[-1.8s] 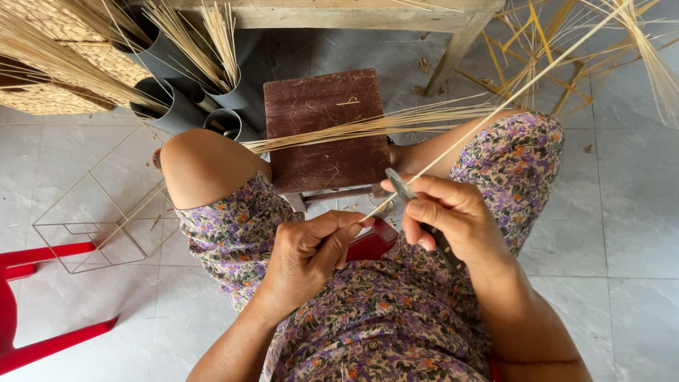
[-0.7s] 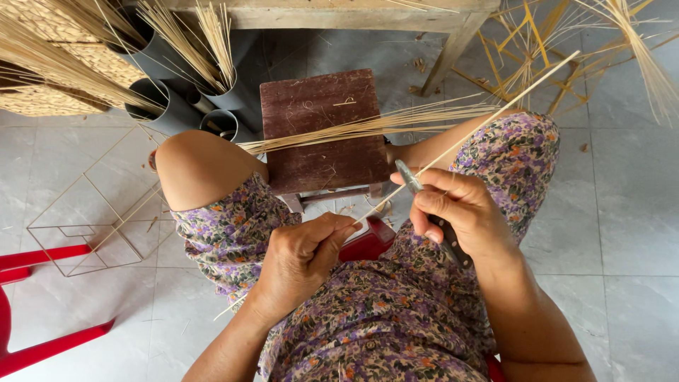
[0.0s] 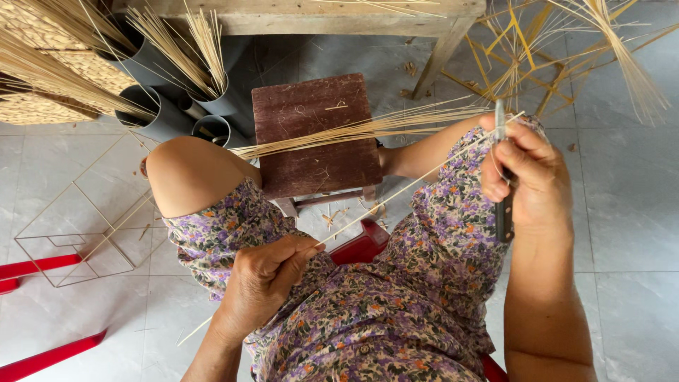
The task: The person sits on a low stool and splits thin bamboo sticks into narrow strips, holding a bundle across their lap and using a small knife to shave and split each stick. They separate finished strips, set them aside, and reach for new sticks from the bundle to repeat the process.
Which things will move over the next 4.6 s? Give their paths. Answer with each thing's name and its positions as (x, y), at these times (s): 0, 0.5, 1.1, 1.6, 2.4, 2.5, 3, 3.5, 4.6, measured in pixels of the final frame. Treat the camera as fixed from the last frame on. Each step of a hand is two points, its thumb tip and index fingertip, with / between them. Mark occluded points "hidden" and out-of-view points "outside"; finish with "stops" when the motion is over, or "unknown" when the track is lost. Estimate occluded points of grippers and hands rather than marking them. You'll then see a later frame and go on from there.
small black-handled knife: (503, 175) (553, 171) (398, 230) (424, 215) (525, 167) (512, 167) (427, 205) (407, 223) (411, 215)
thin bamboo strip: (359, 220) (340, 188) (396, 176) (378, 198) (331, 182) (332, 153) (229, 94) (350, 157) (392, 178)
left hand: (308, 253)/(317, 247) (306, 230)/(316, 227) (344, 224)/(354, 215) (327, 237)/(337, 231) (296, 225)/(305, 223) (295, 207)/(305, 205) (217, 80)/(219, 65) (303, 158)/(308, 158) (328, 223)/(336, 224)
right hand: (505, 145)/(489, 124) (583, 112)/(575, 100) (380, 216)/(358, 192) (413, 192)/(391, 174) (537, 126)/(546, 86) (522, 128)/(524, 90) (422, 185)/(400, 181) (397, 210)/(385, 160) (400, 197)/(379, 174)

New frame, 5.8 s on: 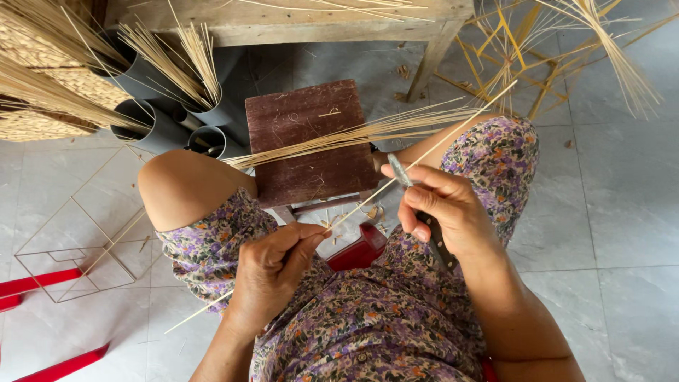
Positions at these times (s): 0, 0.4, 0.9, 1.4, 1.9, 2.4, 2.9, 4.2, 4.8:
small black-handled knife: (421, 212) (433, 205) (457, 190) (485, 180) (575, 167) (582, 181) (430, 241) (408, 218) (487, 170)
thin bamboo strip: (355, 209) (343, 220) (333, 228) (333, 236) (304, 215) (318, 214) (352, 209) (350, 212) (335, 224)
left hand: (318, 239)/(325, 234) (310, 248)/(315, 245) (304, 253)/(309, 248) (307, 255)/(312, 250) (280, 240)/(289, 235) (304, 228)/(313, 224) (329, 229)/(336, 228) (325, 235)/(330, 231) (306, 243)/(314, 241)
right hand: (412, 189)/(390, 169) (422, 183)/(398, 164) (449, 163)/(429, 144) (485, 148)/(467, 127) (577, 127)/(575, 108) (568, 163)/(570, 143) (405, 220)/(381, 182) (396, 198)/(372, 185) (492, 135)/(476, 117)

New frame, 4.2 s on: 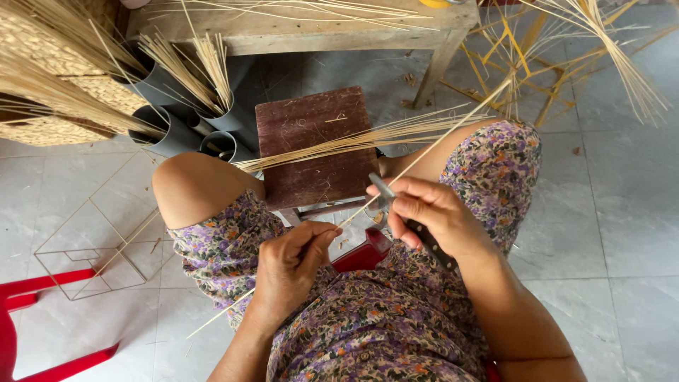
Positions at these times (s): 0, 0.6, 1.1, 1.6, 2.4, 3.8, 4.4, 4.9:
small black-handled knife: (413, 221) (492, 174) (402, 225) (475, 177) (434, 202) (454, 185) (423, 215) (434, 202)
thin bamboo strip: (355, 214) (340, 226) (347, 219) (334, 229) (338, 226) (338, 224) (361, 207) (342, 224)
left hand: (331, 236)/(335, 232) (312, 244)/(319, 242) (324, 237)/(329, 233) (312, 247)/(317, 245) (312, 244)/(320, 247) (326, 234)/(330, 225) (341, 228)/(346, 215) (327, 238)/(334, 234)
right hand: (400, 201)/(377, 187) (496, 139)/(480, 122) (390, 205)/(366, 188) (475, 147)/(458, 129) (423, 179)/(402, 163) (450, 158)/(433, 143) (410, 198)/(390, 173) (426, 177)/(406, 165)

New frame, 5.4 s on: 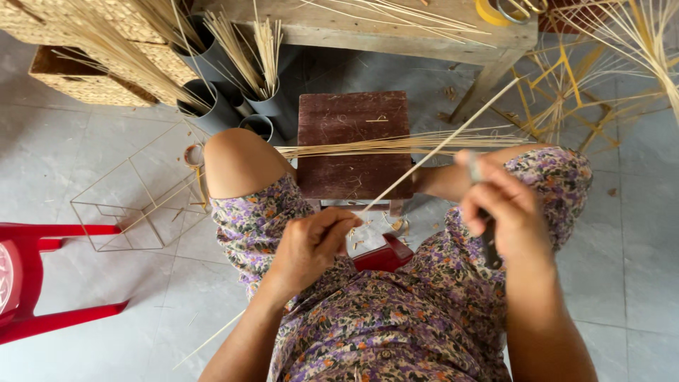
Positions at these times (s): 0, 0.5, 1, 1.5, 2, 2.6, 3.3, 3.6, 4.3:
small black-handled knife: (484, 212) (439, 228) (522, 196) (469, 198) (552, 191) (574, 192) (415, 226) (404, 233) (403, 238)
thin bamboo strip: (359, 215) (383, 218) (344, 224) (376, 220) (423, 200) (425, 158) (336, 142) (350, 143) (327, 126)
left hand: (350, 223)/(356, 223) (365, 229)/(371, 227) (329, 232)/(339, 232) (343, 240)/(351, 234) (312, 234)/(318, 233) (301, 204)/(313, 207) (335, 144)/(340, 143) (347, 134)/(347, 130) (314, 85)/(313, 81)
right hand: (481, 188)/(466, 161) (428, 205)/(409, 191) (531, 162)/(518, 141) (465, 175)/(459, 168) (591, 152)/(574, 150) (644, 152)/(619, 139) (396, 208)/(382, 201) (380, 213)/(370, 209) (366, 224)/(368, 227)

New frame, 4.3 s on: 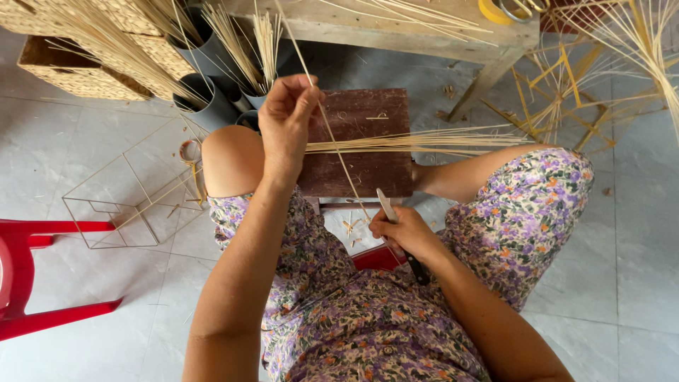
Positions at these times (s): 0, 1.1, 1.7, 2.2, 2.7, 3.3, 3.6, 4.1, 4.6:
small black-handled knife: (402, 237) (464, 62) (471, 45) (428, 161) (399, 209) (427, 158) (459, 61) (438, 65) (451, 154)
thin bamboo strip: (327, 123) outside (380, 1) (359, 53) (337, 38) (345, 24) outside (423, 25) hidden
left hand: (315, 81)/(314, 77) (365, 113)/(366, 105) (373, 153)/(368, 142) (374, 49)/(372, 43) (339, 12)/outside (340, 16)/outside (333, 22)/outside (333, 22)/outside (346, 41)/(345, 21)
right hand: (365, 222)/(367, 226) (429, 53)/(431, 53) (439, 47)/(438, 48) (401, 146)/(397, 150) (361, 205)/(365, 210) (399, 139)/(392, 138) (427, 52)/(430, 56) (411, 66)/(412, 61) (411, 138)/(418, 136)

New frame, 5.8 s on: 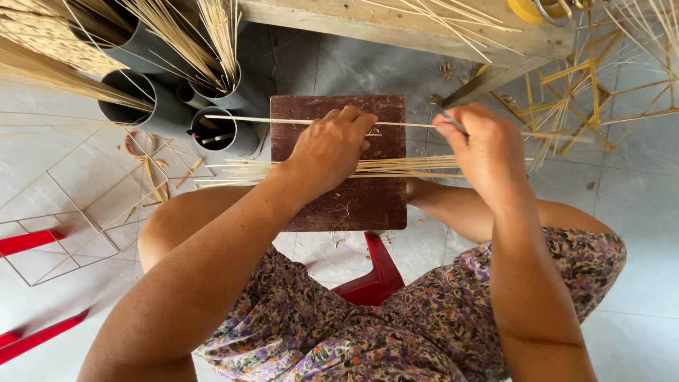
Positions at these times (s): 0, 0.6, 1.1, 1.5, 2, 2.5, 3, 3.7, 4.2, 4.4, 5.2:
small black-handled knife: (463, 129) (607, 110) (477, 179) (442, 186) (449, 188) (445, 193) (549, 175) (412, 207) (452, 195) (481, 187) (536, 180)
thin bamboo strip: (398, 124) (363, 62) (410, 91) (456, 134) (442, 139) (384, 158) (341, 158) (416, 160) (386, 165) (379, 163) (355, 164)
left hand: (366, 142)/(371, 121) (327, 73)/(336, 70) (350, 118)/(368, 127) (353, 159)/(364, 166) (368, 167)/(378, 170) (374, 167)/(381, 156) (356, 163)/(363, 158) (381, 169)/(392, 167) (364, 171)/(379, 172) (357, 169)/(374, 171) (337, 170)/(355, 171)
right hand: (438, 125)/(444, 118) (572, 104)/(573, 101) (512, 141)/(477, 105) (436, 157)/(424, 120) (449, 158)/(431, 129) (452, 162)/(434, 130) (591, 143)/(593, 114) (404, 181)/(389, 145) (458, 165)/(442, 135) (490, 157)/(478, 125) (572, 150)/(570, 120)

